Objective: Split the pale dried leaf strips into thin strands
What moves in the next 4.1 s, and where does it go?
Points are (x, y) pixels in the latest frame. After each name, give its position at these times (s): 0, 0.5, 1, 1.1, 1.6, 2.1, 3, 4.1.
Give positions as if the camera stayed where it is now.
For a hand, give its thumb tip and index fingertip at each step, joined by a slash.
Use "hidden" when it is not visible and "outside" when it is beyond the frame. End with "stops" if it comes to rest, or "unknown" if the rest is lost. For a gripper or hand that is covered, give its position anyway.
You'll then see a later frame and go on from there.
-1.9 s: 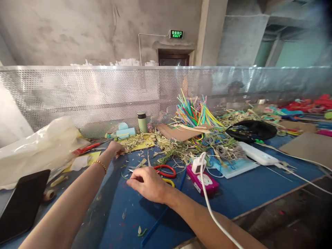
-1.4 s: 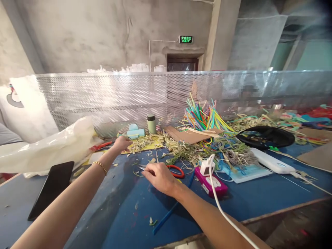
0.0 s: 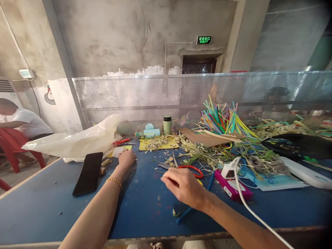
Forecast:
pale dried leaf: (220, 136) (220, 136) (220, 136) (220, 136) (210, 134) (160, 137) stops
left hand: (134, 154)/(131, 155) (137, 154)/(133, 157) (150, 147)/(151, 149) (152, 147)/(152, 149) (152, 150)/(153, 152) (163, 146)/(164, 154) (153, 146)/(151, 149) (160, 145)/(159, 153)

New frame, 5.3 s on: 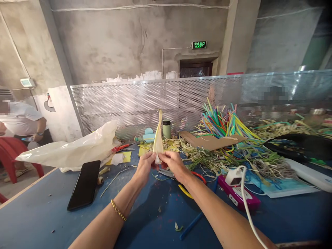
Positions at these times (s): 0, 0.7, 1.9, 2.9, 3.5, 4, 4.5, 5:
red and yellow handled scissors: (184, 182) (184, 182) (181, 181) (168, 174) (166, 178) (171, 177) (191, 176) (197, 180)
pale dried leaf: (158, 141) (156, 140) (143, 148) (124, 143) (139, 150) (140, 151) (148, 152) (166, 159)
left hand: (159, 153)/(160, 161) (158, 156)/(157, 162) (152, 152)/(151, 154) (141, 141)/(140, 144) (154, 148)/(152, 149) (156, 150)/(153, 150) (162, 157)/(160, 159) (171, 165)/(165, 169)
right hand: (158, 153)/(160, 160) (158, 158)/(162, 163) (196, 185)/(180, 173) (158, 167)/(159, 166) (154, 162)/(158, 168) (163, 161)/(163, 170) (190, 171)/(191, 169) (164, 150)/(167, 155)

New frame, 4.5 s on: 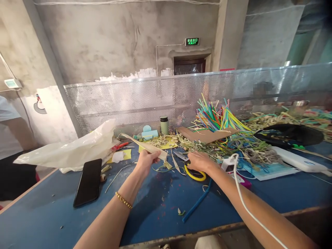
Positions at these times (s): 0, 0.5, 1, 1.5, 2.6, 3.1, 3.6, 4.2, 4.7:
red and yellow handled scissors: (190, 167) (196, 169) (196, 169) (196, 169) (193, 156) (193, 153) (195, 153) (195, 165) (206, 163)
pale dried leaf: (149, 148) (166, 153) (168, 147) (169, 150) (155, 141) (160, 141) (166, 144) (155, 140) (154, 138)
left hand: (163, 152)/(160, 154) (171, 158)/(166, 162) (165, 155)/(164, 161) (159, 159)/(159, 162) (146, 146)/(147, 145) (149, 147)/(150, 145) (155, 151)/(156, 147) (152, 147)/(154, 152) (154, 144)/(155, 146)
right hand: (189, 163)/(189, 161) (164, 145)/(167, 149) (171, 142)/(173, 147) (181, 135)/(181, 135) (187, 155)/(187, 150) (182, 155)/(187, 149) (184, 152)/(189, 150) (195, 160)/(195, 162) (153, 148)/(158, 154)

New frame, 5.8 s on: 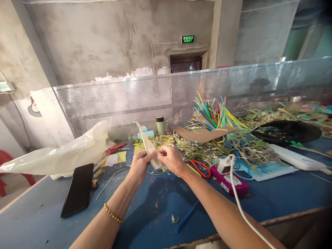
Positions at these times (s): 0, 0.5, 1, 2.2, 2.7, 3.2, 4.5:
pale dried leaf: (149, 146) (152, 145) (130, 144) (152, 144) (151, 144) (150, 142) hidden
left hand: (157, 153)/(156, 156) (156, 151)/(155, 155) (141, 146)/(139, 149) (156, 153)/(154, 160) (158, 154)/(156, 159) (153, 151)/(152, 158) unknown
right hand: (159, 155)/(157, 156) (174, 144)/(174, 145) unknown

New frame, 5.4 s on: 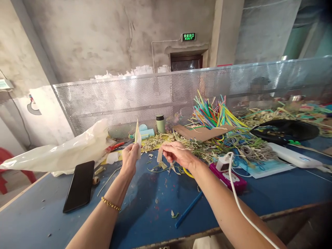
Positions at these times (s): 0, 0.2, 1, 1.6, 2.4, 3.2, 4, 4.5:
pale dried leaf: (138, 138) (140, 138) (153, 138) (150, 140) (150, 144) (137, 147) (135, 134) (159, 141)
thin pale leaf strand: (160, 154) (159, 157) (148, 190) stops
thin pale leaf strand: hidden hidden hidden hidden hidden (159, 147) (155, 163) (152, 182)
left hand: (139, 144)/(142, 148) (141, 144)/(144, 149) (155, 147)/(156, 154) (158, 154)/(154, 158) (152, 160)/(154, 163) (148, 146)/(147, 153) (134, 144)/(135, 145) (159, 154)/(157, 155)
right hand: (162, 147)/(162, 152) (158, 155)/(162, 160) (152, 156)/(157, 160) (159, 155)/(159, 158) (157, 159)/(157, 161) (166, 151)/(165, 155) (168, 154)/(168, 156) (158, 151)/(161, 158)

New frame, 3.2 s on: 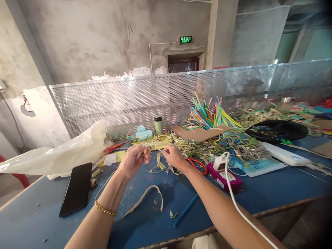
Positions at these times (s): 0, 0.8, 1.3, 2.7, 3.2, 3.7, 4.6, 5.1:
pale dried leaf: (136, 147) (133, 135) (157, 141) (150, 145) (151, 146) (154, 145) (53, 115) (142, 138)
thin pale leaf strand: (157, 147) (154, 163) (150, 183) stops
thin pale leaf strand: hidden hidden hidden hidden hidden hidden (167, 140) (156, 156)
left hand: (147, 146)/(145, 154) (132, 145)/(133, 146) (157, 154)/(155, 155) (154, 160)/(152, 164) (154, 159)/(153, 163) (155, 156)/(151, 161) (74, 135)/(76, 139) (151, 148)/(149, 151)
right hand: (165, 152)/(163, 155) (166, 155)/(167, 157) (156, 152)/(159, 159) (157, 160)/(158, 162) (156, 160)/(157, 161) (156, 155)/(155, 157) (168, 153)/(170, 155) (161, 163)/(163, 165)

